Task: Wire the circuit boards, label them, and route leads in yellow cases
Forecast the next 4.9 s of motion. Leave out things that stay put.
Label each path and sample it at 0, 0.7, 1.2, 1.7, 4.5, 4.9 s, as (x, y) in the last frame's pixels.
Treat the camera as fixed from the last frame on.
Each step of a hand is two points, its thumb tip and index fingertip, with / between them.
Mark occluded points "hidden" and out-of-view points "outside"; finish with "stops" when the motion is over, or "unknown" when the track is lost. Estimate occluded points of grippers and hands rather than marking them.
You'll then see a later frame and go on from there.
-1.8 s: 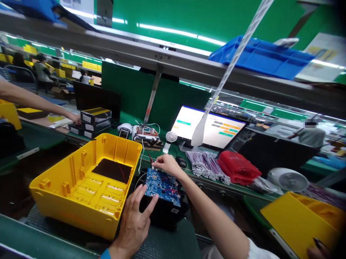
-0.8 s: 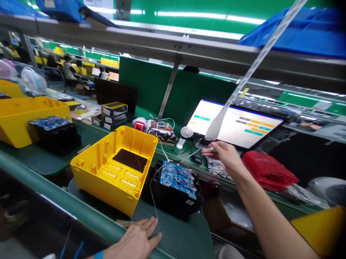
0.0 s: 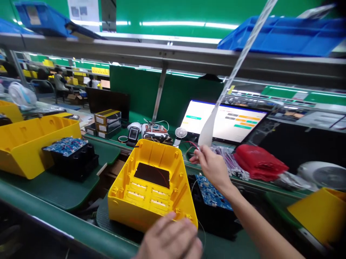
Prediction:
red and black test lead with white connector: (192, 150) (174, 160) (173, 163) (174, 165) stops
right hand: (194, 151)/(195, 156) (172, 168)/(172, 175) (172, 172)/(172, 177) (169, 176)/(170, 177) (175, 170)/(174, 178) (174, 173)/(177, 181)

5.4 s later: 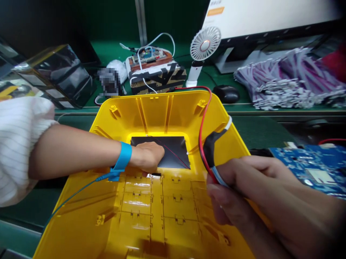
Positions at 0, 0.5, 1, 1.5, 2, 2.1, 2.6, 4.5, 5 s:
red and black test lead with white connector: (208, 153) (206, 152) (211, 150) (211, 149) (208, 150) (210, 150) (221, 162) (248, 161) hidden
left hand: (146, 172)/(152, 170) (152, 174)/(151, 173) (149, 175)/(151, 164) (161, 176)/(151, 168) unknown
right hand: (210, 184)/(217, 204) (211, 179)/(210, 192) (216, 179)/(220, 204) (214, 182)/(222, 206) (217, 180)/(220, 202) (217, 180)/(221, 204) (220, 186)/(224, 214) (230, 186)/(241, 212) unknown

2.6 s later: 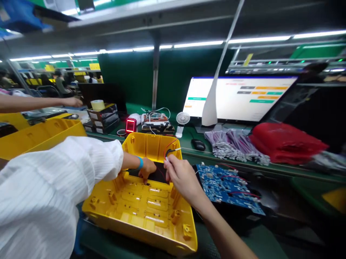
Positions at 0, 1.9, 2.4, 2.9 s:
yellow plastic case: (143, 194) hidden hidden (208, 213)
red and black test lead with white connector: (168, 153) (173, 152) (210, 146) (208, 155)
green pallet tray: (216, 241) hidden hidden outside
right hand: (168, 160)/(169, 171) (169, 159)/(173, 168) (213, 145)/(210, 153) (218, 163)/(221, 169)

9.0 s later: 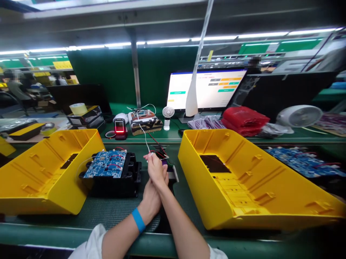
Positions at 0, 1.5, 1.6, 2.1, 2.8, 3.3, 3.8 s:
red and black test lead with white connector: (151, 153) (161, 135) (162, 138) (160, 143) (160, 144) (161, 145) (160, 147)
green pallet tray: (105, 212) hidden (167, 216) (156, 224) stops
right hand: (149, 158)/(145, 158) (158, 139)/(165, 142) (160, 141)/(167, 143) (158, 145)/(166, 147) (159, 147)/(165, 149) (162, 144)/(168, 145) (173, 171)/(175, 173)

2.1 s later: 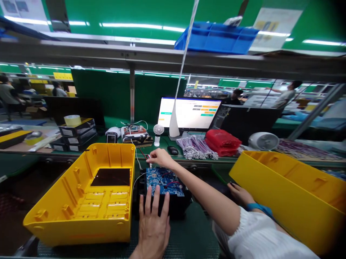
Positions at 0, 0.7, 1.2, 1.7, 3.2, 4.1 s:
long white label strip: (184, 58) (184, 58) (184, 58) (184, 58) (184, 58) (192, 28)
left hand: (169, 213)/(169, 193) (166, 211)/(172, 195) (165, 209)/(172, 194) (157, 212)/(167, 195) (167, 212)/(175, 188) (177, 105)/(171, 103)
right hand: (146, 160)/(153, 162) (146, 162)/(152, 164) (150, 159)/(155, 160) (157, 185)/(158, 187) (176, 136)/(178, 129) (177, 99)/(180, 98)

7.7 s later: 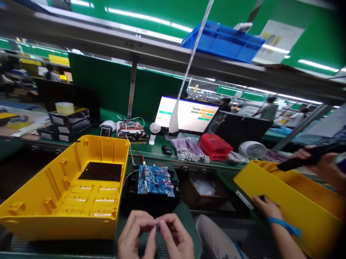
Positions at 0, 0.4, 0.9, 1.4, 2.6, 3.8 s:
red and black test lead with white connector: (142, 159) (142, 159) (142, 159) (142, 159) (140, 158) (168, 134)
small white QR label: (157, 224) (159, 217) (169, 202) stops
left hand: (154, 225)/(158, 225) (155, 230)/(160, 220) (141, 211)/(145, 191) (141, 211)/(144, 192) (140, 208)/(152, 193) unknown
right hand: (162, 222)/(158, 224) (160, 218)/(161, 220) (173, 202)/(173, 205) (183, 194)/(186, 195) (143, 159)/(146, 163) (169, 134)/(170, 137)

